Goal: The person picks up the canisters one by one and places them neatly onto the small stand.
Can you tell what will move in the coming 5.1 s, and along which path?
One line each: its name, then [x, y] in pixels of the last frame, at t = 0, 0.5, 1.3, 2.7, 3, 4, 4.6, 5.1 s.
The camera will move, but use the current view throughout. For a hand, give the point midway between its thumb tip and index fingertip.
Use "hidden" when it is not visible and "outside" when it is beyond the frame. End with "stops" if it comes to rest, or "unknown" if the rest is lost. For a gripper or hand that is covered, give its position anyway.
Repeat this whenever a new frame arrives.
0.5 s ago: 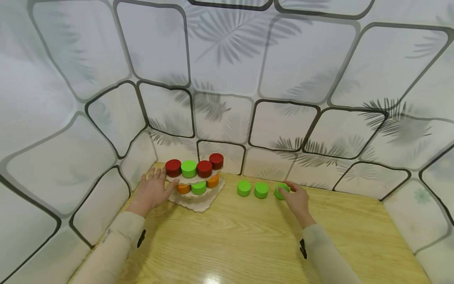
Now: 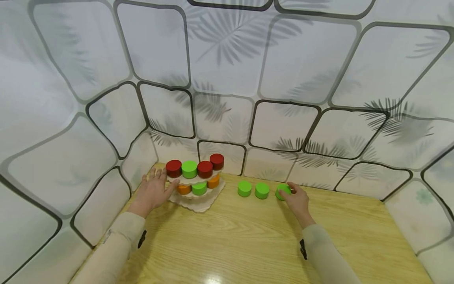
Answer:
green round canister: [283, 192] [283, 192] [283, 189] [252, 189] [241, 193] [216, 202] [205, 206] [202, 206]
right hand: [284, 187] [283, 189] [283, 186] [251, 187] [241, 191] [214, 202] [204, 206] [200, 205]

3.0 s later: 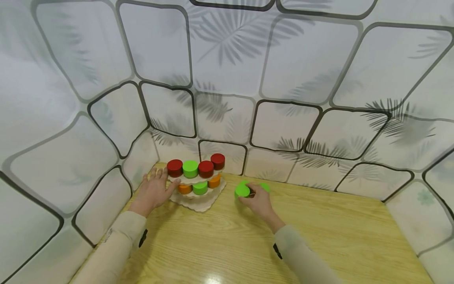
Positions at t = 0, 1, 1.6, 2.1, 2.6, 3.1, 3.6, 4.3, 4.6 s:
green round canister: [242, 192] [217, 202] [206, 206] [203, 206] [201, 204] [197, 204] [194, 203] stops
right hand: [242, 191] [215, 201] [204, 205] [201, 204] [201, 205] [200, 205] [197, 206] stops

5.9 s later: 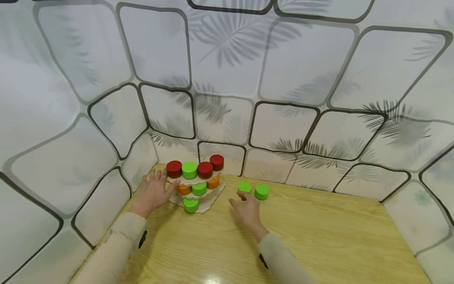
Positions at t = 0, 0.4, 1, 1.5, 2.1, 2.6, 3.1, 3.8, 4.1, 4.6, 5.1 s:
green round canister: [262, 192] [262, 192] [262, 191] [262, 191] [262, 190] [262, 191] [259, 192] [245, 196] [238, 197] [226, 199] [216, 202]
right hand: [233, 196] [247, 193] [262, 188] [264, 189] [262, 189] [263, 190] [260, 192] [245, 196] [238, 197] [225, 199] [216, 201]

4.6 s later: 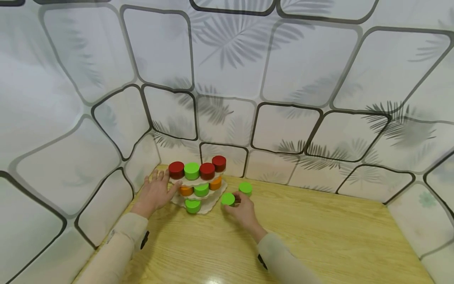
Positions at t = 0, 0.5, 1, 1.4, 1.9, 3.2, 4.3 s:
green round canister: [228, 200] [219, 203] [212, 204] [210, 203] [208, 203] stops
right hand: [227, 200] [218, 202] [212, 202] [210, 201] stops

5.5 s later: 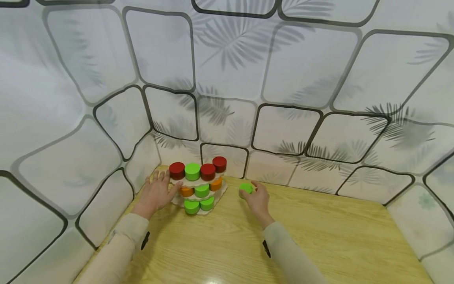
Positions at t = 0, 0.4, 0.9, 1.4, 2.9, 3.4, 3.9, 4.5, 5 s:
green round canister: [245, 189] [246, 190] [246, 190] [246, 190] [224, 193] [221, 194] stops
right hand: [246, 186] [247, 187] [246, 189] [245, 189] [223, 193] [220, 193] stops

